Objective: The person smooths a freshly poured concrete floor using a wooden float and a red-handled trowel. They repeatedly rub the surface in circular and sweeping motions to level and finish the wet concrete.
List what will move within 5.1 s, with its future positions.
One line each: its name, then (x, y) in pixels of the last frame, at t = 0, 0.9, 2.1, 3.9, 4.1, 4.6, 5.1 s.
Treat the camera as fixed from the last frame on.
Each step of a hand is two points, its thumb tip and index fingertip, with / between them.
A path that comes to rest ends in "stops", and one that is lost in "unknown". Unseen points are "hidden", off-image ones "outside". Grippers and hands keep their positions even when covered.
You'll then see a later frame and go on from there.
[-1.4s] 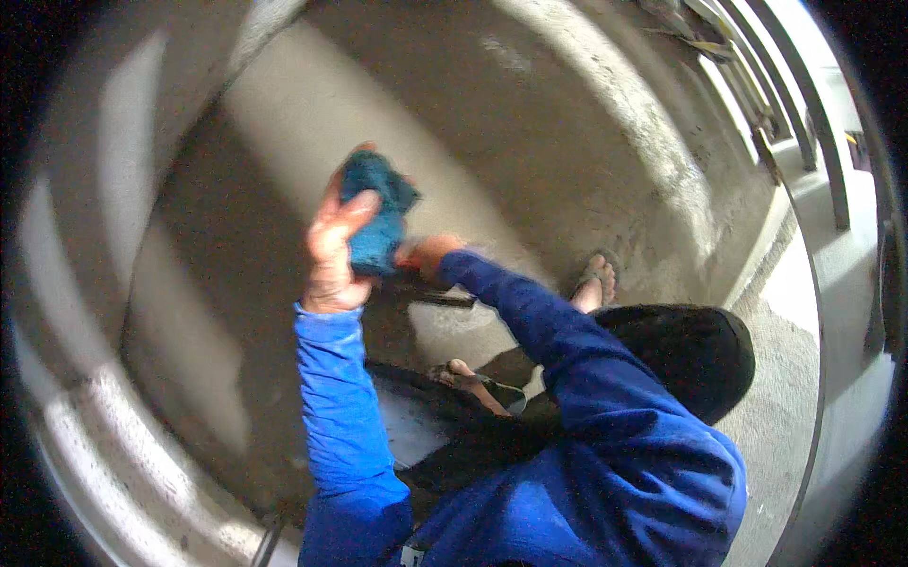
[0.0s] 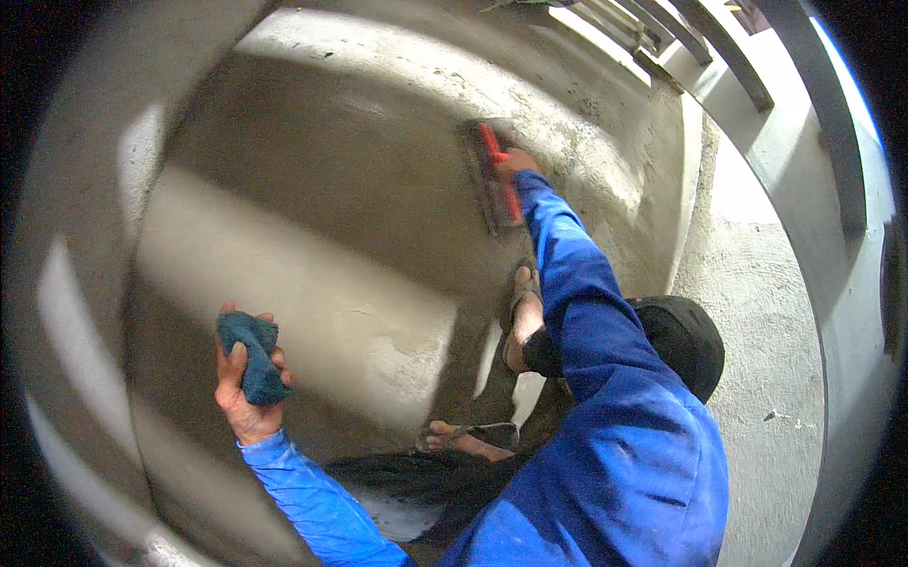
blue sponge: (254, 356) (240, 376) (228, 351) (204, 434) (206, 429) (203, 436) (202, 425)
red-handled steel trowel: (497, 173) (399, 260) (476, 181) (326, 359) (388, 249) (403, 201) (323, 417)
left hand: (237, 346)/(228, 307) (223, 373)/(210, 323) (203, 348)/(209, 314) (180, 435)/(172, 402) (183, 429)/(176, 397) (181, 439)/(171, 407) (181, 427)/(171, 398)
right hand: (496, 166)/(503, 163) (411, 257)/(404, 243) (479, 182)/(486, 173) (319, 373)/(325, 363) (381, 249)/(391, 238) (392, 194)/(407, 185) (326, 418)/(320, 411)

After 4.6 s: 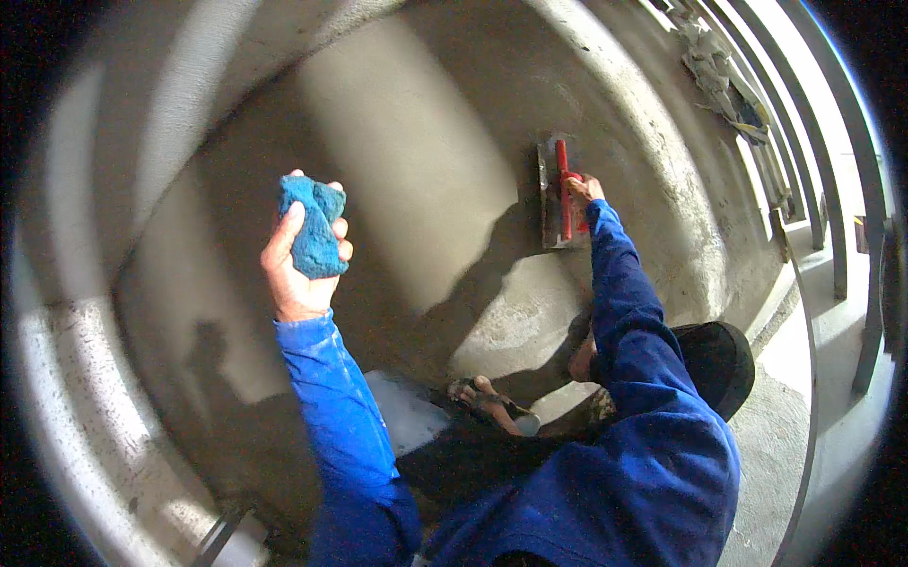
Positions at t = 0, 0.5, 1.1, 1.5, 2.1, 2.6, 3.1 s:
blue sponge: (314, 224) (323, 214) (331, 210) (320, 220) (394, 191) (358, 201) (342, 199)
red-handled steel trowel: (563, 191) (371, 309) (389, 238) (545, 155) (551, 183) (515, 181) (435, 217)
left hand: (289, 207)/(299, 174) (300, 197)/(309, 167) (316, 189)/(322, 165) (306, 199)/(312, 175) (383, 157)/(394, 172) (349, 170)/(359, 164) (322, 172)/(336, 158)
right hand: (561, 180)/(572, 182) (375, 311)/(371, 303) (380, 249)/(383, 241) (539, 153)/(552, 146) (565, 178)/(576, 176) (533, 185)/(534, 173) (450, 218)/(454, 215)

